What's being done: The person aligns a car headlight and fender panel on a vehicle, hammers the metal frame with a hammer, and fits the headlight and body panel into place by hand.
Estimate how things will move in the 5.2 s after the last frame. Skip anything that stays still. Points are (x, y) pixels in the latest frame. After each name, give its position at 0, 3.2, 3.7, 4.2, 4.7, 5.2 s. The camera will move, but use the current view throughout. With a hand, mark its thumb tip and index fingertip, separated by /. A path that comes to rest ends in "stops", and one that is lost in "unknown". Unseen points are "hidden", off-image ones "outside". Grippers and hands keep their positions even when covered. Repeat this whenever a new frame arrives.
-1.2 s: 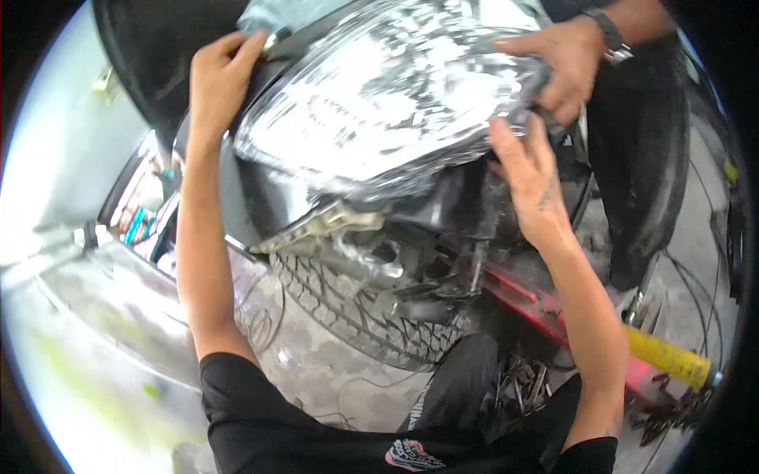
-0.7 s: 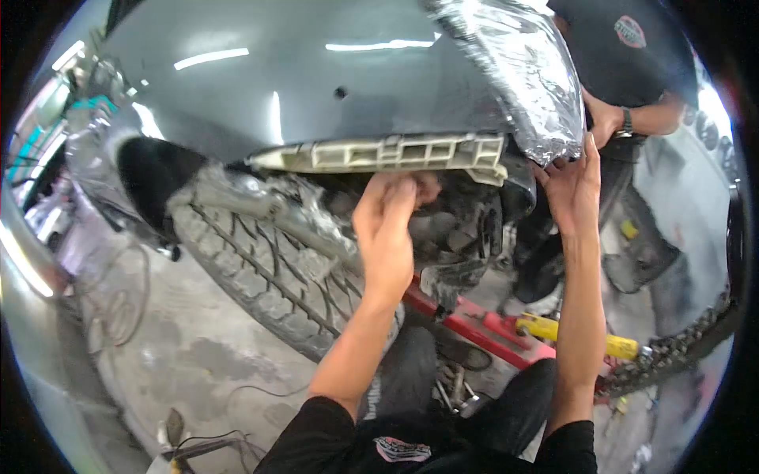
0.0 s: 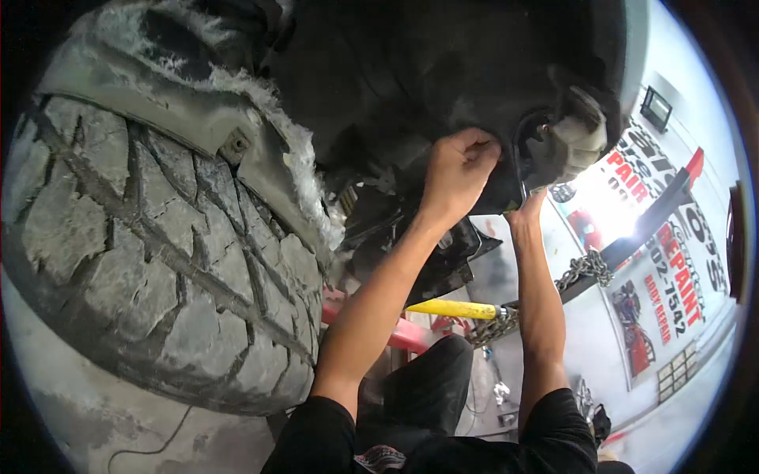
left hand: (495, 148)/(498, 150) (530, 185)/(544, 154) (524, 181)/(541, 152) (542, 187)/(532, 156) (536, 188)/(548, 158) (532, 193)/(550, 160)

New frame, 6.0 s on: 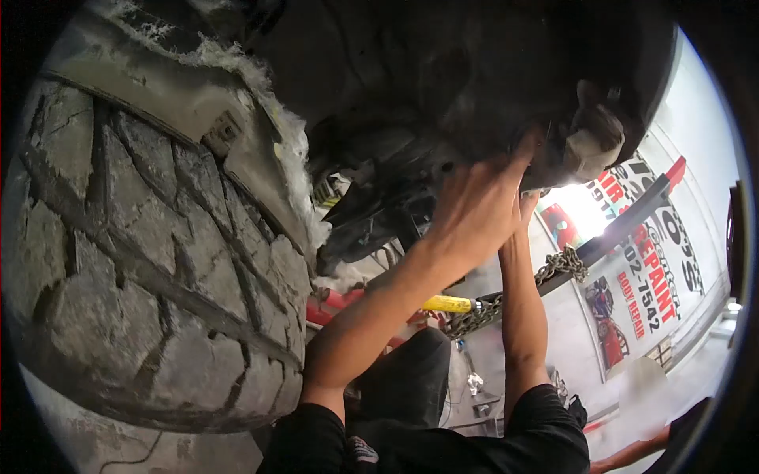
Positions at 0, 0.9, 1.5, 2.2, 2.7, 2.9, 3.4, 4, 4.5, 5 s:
plastic-wrapped car headlight: hidden hidden (517, 113) (519, 111) (517, 114) (525, 123) (512, 110) (480, 135) (478, 142) (486, 143)
left hand: (525, 186)/(529, 136) (530, 154)/(525, 142) (511, 123)/(509, 125) (488, 111)/(493, 105) (520, 126)/(521, 108) (512, 118)/(515, 108) (523, 216)/(518, 211) (587, 44)/(578, 41) (578, 44)/(572, 43) (590, 203)/(571, 208)
right hand: (537, 168)/(514, 148) (527, 164)/(505, 146) (535, 172)/(503, 149) (537, 174)/(499, 152) (529, 172)/(494, 153) (534, 177)/(502, 156) (518, 169)/(498, 156) (508, 165)/(485, 162) stops

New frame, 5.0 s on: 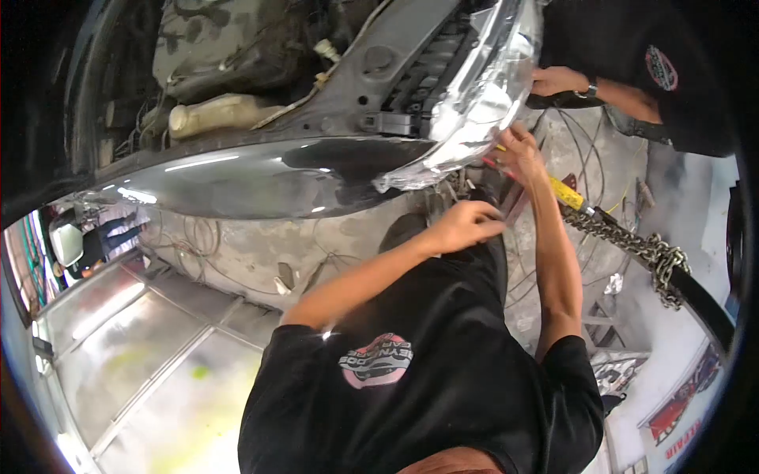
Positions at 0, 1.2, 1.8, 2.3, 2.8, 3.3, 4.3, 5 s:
plastic-wrapped car headlight: (484, 101) (488, 74) (485, 67) (488, 78) (486, 71) (485, 64) (445, 172) (454, 169)
left hand: (501, 224)/(500, 210) (478, 139)/(478, 123) (480, 141)/(484, 123) (484, 142)/(489, 127) (483, 137)/(486, 123) (475, 135)/(485, 122) (390, 189)/(375, 188) (423, 200)/(419, 197)
right hand: (504, 126)/(494, 119) (463, 57)/(450, 38) (402, 106)/(389, 91) (379, 115)/(381, 111) (380, 115)/(380, 106) (385, 123)/(367, 111) (371, 126)/(357, 121) (370, 128)/(358, 122)

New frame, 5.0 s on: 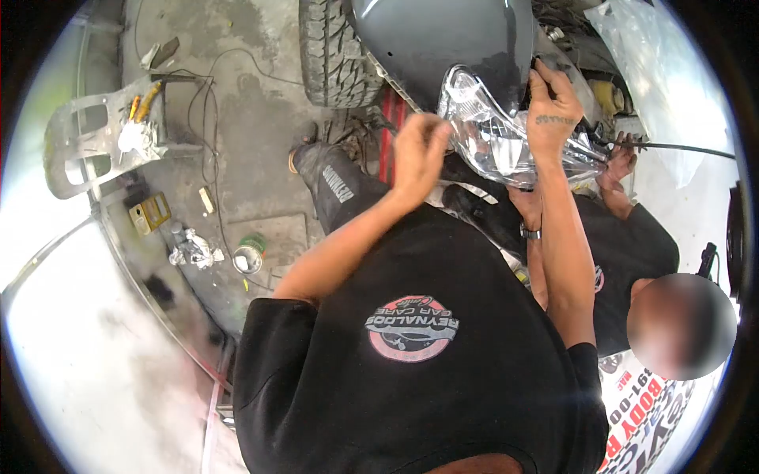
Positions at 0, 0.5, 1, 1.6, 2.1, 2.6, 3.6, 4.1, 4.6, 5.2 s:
plastic-wrapped car headlight: (504, 142) (512, 130) (502, 136) (503, 141) (501, 131) (498, 143) (513, 154) (531, 158) (519, 151) (506, 119)
left hand: (447, 122)/(441, 118) (448, 84)/(378, 53) (433, 79)/(369, 51) (440, 82)/(370, 53) (440, 79)/(368, 57) (464, 62)/(369, 23) (473, 71)/(423, 21) (496, 147)/(518, 126) (435, 80)/(389, 51) (437, 77)/(372, 55)

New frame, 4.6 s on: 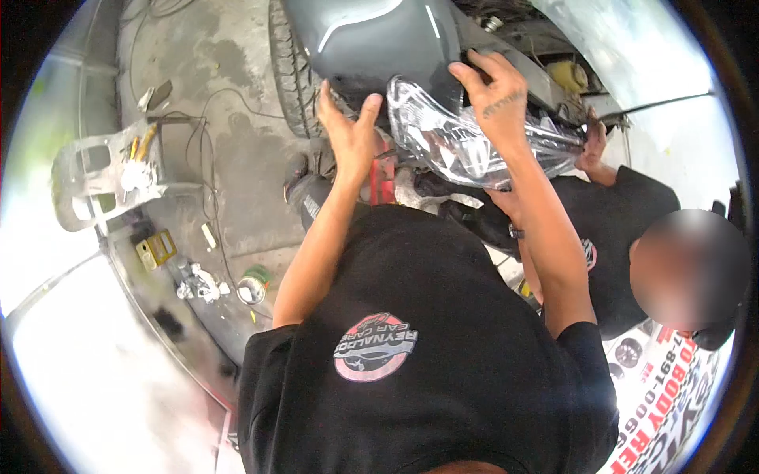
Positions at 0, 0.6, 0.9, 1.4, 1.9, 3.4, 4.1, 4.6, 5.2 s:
plastic-wrapped car headlight: (465, 145) (444, 116) (445, 128) (436, 113) (441, 124) (520, 142) (502, 152) (486, 156) (517, 153)
left hand: (377, 95)/(335, 76) (383, 92)/(325, 83) (387, 98)/(325, 81) (383, 106)/(326, 88) (386, 107)/(328, 87) (465, 162)/(472, 170) (461, 181)/(466, 179) (462, 180)/(466, 178) (455, 174)/(463, 181)
right hand: (452, 65)/(469, 53) (448, 63)/(465, 50) (448, 61)/(466, 49) (450, 63)/(465, 49) (451, 62)/(466, 52) (464, 77)/(483, 54) (476, 52)/(485, 61) (489, 55)/(492, 62) (470, 76)/(482, 89)

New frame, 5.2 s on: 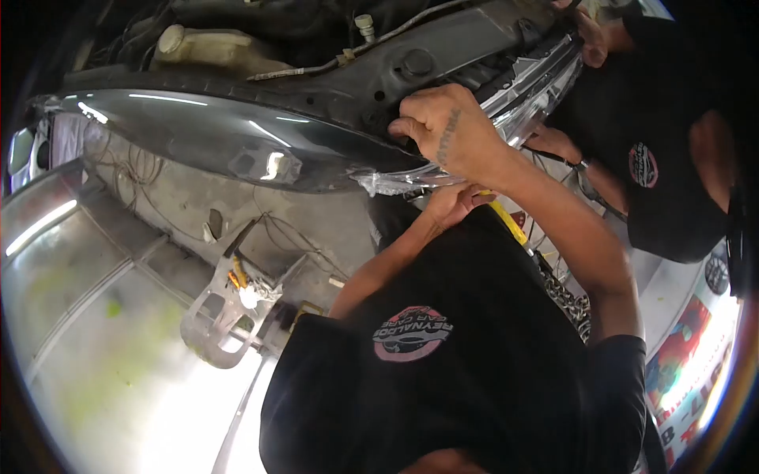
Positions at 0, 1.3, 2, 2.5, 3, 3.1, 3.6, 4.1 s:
plastic-wrapped car headlight: (512, 122) (508, 103) (509, 95) (505, 113) (499, 120) (499, 119) (509, 128) (518, 133)
left hand: (475, 168)/(488, 164) (464, 154)/(480, 155) (460, 152)/(478, 153) (457, 166)/(474, 167) (461, 168)/(476, 170) (468, 176)/(477, 175) (363, 108)/(357, 59) (374, 115)/(380, 34)
right hand: (397, 125)/(420, 123) (388, 125)/(404, 120) (385, 119)/(390, 123) (416, 179)/(410, 114) (410, 150)/(387, 116) (409, 150)/(387, 115) (407, 153)/(390, 121) (417, 170)/(404, 132)

